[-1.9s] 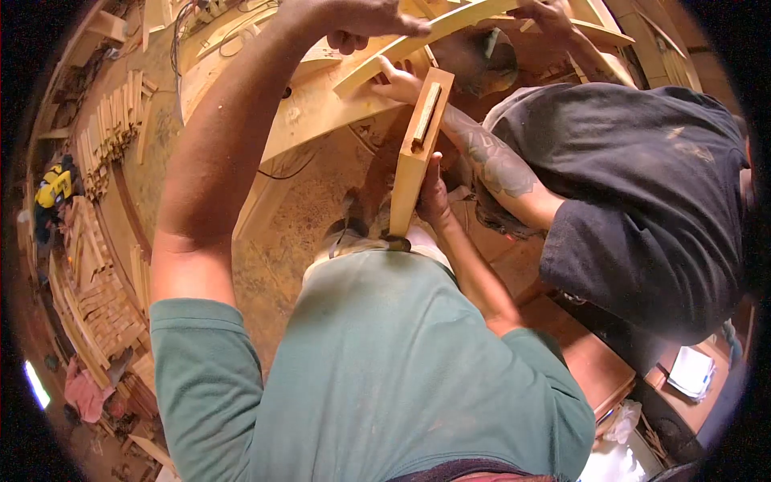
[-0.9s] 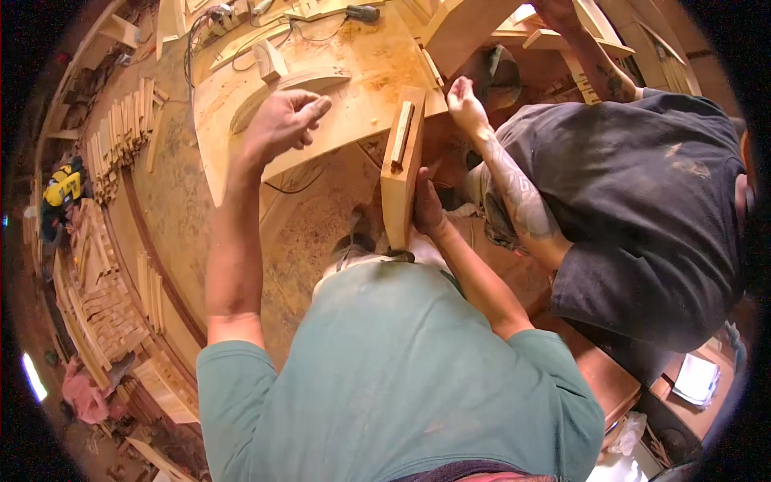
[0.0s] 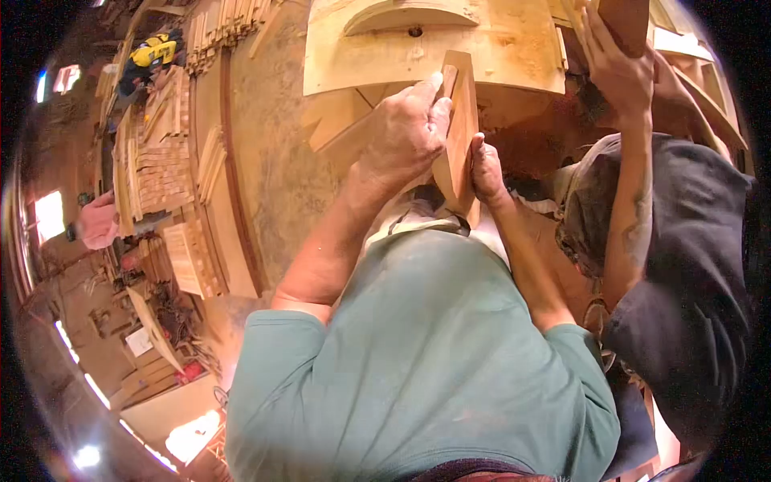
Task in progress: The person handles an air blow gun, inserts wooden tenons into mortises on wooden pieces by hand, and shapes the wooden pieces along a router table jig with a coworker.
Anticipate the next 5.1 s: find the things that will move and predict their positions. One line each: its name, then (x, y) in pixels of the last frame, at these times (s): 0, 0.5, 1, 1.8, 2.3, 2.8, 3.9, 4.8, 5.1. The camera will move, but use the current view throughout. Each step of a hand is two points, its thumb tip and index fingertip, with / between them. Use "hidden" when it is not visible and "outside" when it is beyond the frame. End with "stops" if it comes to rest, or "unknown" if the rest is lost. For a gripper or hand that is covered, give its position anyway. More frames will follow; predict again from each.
curved wooden piece with mortise: (459, 139) (457, 146) (408, 118) (454, 61) (469, 41) (497, 25) (500, 11) (360, 66) (362, 78)
small flat wooden tenon: (447, 83) (443, 90) (341, 91) (321, 86) (304, 110) (310, 118) (321, 117) (287, 19) (294, 20)
left hand: (440, 101)/(440, 80) (440, 108)/(438, 92) (341, 82)/(351, 84) (314, 86)/(323, 82) (297, 111)/(306, 109) (303, 120)/(311, 117) (314, 117)/(320, 115) (280, 22)/(285, 20) (292, 32)/(291, 29)
right hand: (476, 135)/(471, 163) (473, 144)/(464, 168) (400, 104)/(432, 115) (458, 59)/(478, 59) (435, 32)/(452, 30) (461, 16)/(466, 16) (447, 20)/(457, 11) (371, 64)/(373, 83) (369, 72)/(366, 83)

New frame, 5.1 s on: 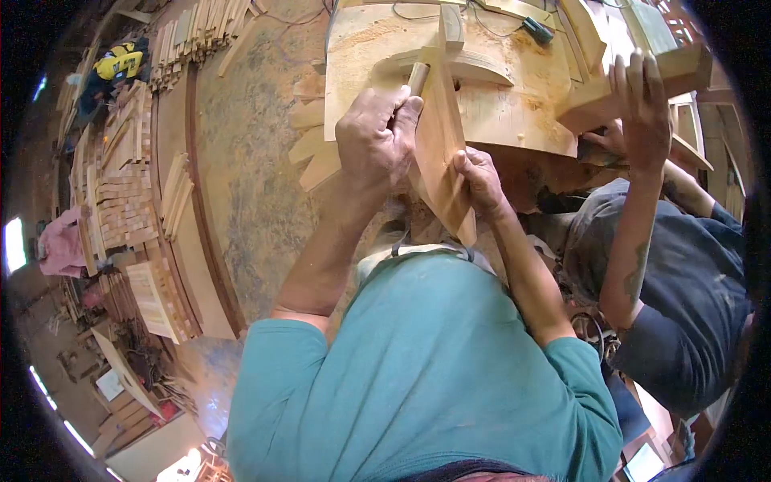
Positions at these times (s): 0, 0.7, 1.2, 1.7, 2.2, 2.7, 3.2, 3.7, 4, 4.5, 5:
curved wooden piece with mortise: (441, 154) (412, 174) (389, 176) (384, 180) (386, 180) (392, 178) (414, 175) (434, 180) (451, 182) (458, 187) (437, 204)
small flat wooden tenon: (416, 83) (363, 117) (335, 129) (333, 137) (335, 136) (342, 130) (374, 118) (377, 114) (402, 128) (426, 152) (402, 146)
left hand: (414, 100)/(406, 93) (361, 137)/(359, 128) (331, 141)/(331, 130) (319, 138)/(332, 134) (317, 133)/(333, 133) (337, 143)/(341, 128) (364, 119)/(370, 113) (370, 113)/(365, 110) (395, 128)/(388, 124) (420, 149)/(414, 137) (402, 157)/(395, 143)
right hand: (458, 154)/(439, 157) (424, 170)/(420, 181) (396, 176)/(395, 182) (395, 178)/(396, 183) (396, 179)/(397, 182) (400, 175)/(402, 182) (424, 163)/(417, 179) (447, 174)/(436, 190) (467, 179)/(446, 196) (473, 178)/(446, 196) (450, 192)/(446, 214)

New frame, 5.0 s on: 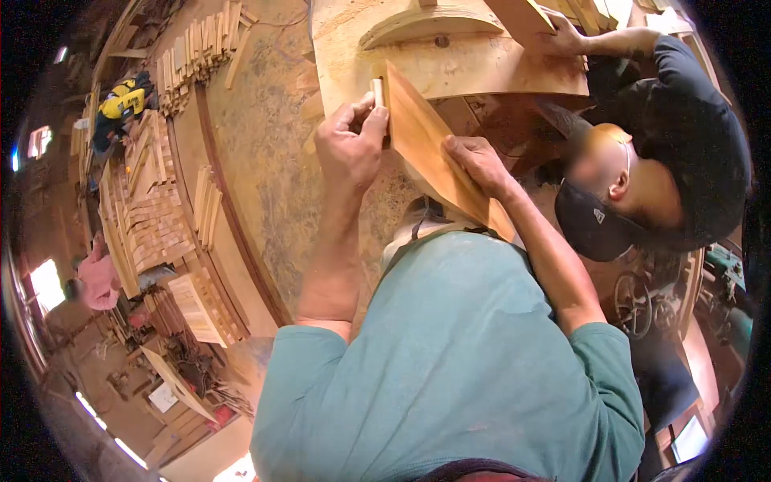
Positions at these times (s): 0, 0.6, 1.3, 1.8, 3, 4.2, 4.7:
curved wooden piece with mortise: (436, 154) (431, 157) (434, 157) (488, 95) (283, 166) (289, 172) (289, 181)
small flat wooden tenon: (378, 99) (376, 110) (358, 116) (325, 122) hidden hidden hidden
left hand: (379, 109)/(372, 98) (377, 120)/(373, 110) (354, 120)/(347, 108) (316, 125)/(324, 120) (273, 160)/(271, 164) (283, 171)/(267, 173) (285, 179)/(268, 179)
right hand: (445, 138)/(450, 165) (439, 148)/(436, 160) (446, 143)/(442, 157) (503, 93)/(500, 106) (434, 60)/(452, 60) (434, 49)/(446, 43) (434, 42)/(442, 39)

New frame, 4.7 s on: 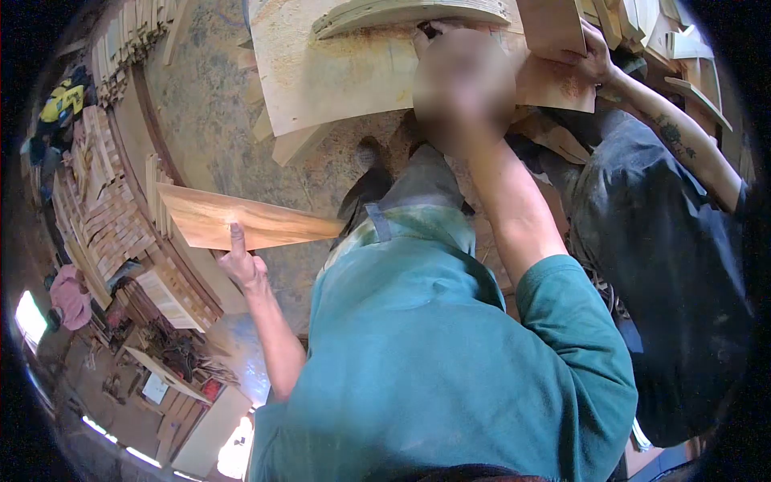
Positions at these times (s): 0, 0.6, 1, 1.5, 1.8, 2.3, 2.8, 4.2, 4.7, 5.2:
curved wooden piece with mortise: (241, 221) (246, 212) (245, 211) (245, 209) (245, 208) (248, 200) (246, 200) hidden outside hidden
long curved wooden piece: (552, 27) (552, 27) (552, 27) (552, 27) (552, 27) (552, 27) (552, 27) outside outside outside
left hand: (236, 224)/(217, 219) (240, 218)/(223, 212) (241, 216)/(224, 211) (242, 215)/(224, 209) (241, 213)/(221, 208) (249, 206)/(226, 201) (250, 206)/(228, 201) (146, 35)/(173, 5) outside outside
right hand: (417, 32)/(428, 27) (416, 35)/(428, 28) (412, 34)/(428, 27) (419, 32)/(431, 30) (416, 34)/(429, 31) (432, 32)/(451, 24) (431, 28)/(448, 22) (544, 40)/(567, 21) (538, 41)/(558, 21) (551, 25)/(571, 20)

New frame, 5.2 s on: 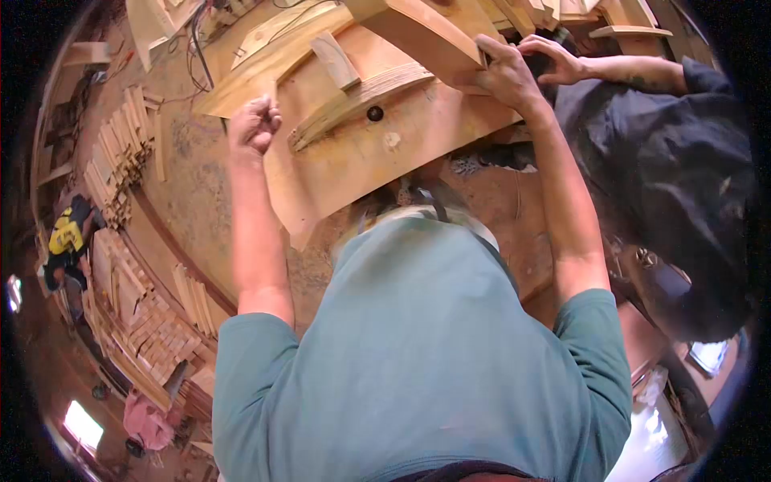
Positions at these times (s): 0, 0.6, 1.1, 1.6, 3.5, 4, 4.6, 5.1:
small flat wooden tenon: (270, 93) hidden hidden (284, 110) hidden hidden hidden hidden
long curved wooden piece: (416, 34) (395, 55) (418, 79) (427, 81) hidden hidden (363, 123) (354, 122)
left hand: (264, 95)/(267, 98) (325, 41)/outside outside (479, 15)/outside unknown
right hand: (459, 76)/(473, 60) (417, 79)/(414, 51) (413, 82)/(408, 51) (444, 83)/(451, 69) unknown

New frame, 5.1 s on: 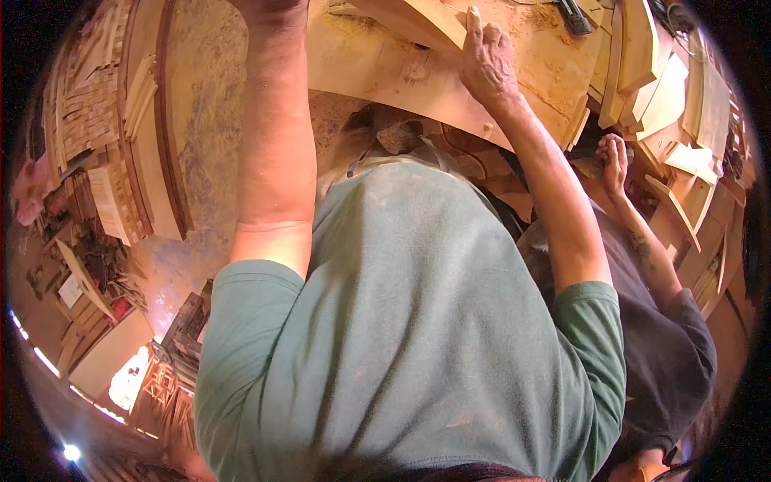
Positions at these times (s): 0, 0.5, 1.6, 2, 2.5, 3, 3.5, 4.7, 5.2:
long curved wooden piece: (407, 17) (404, 16) (401, 13) (397, 11) (392, 9) (396, 12) (398, 12) (397, 10) (382, 9)

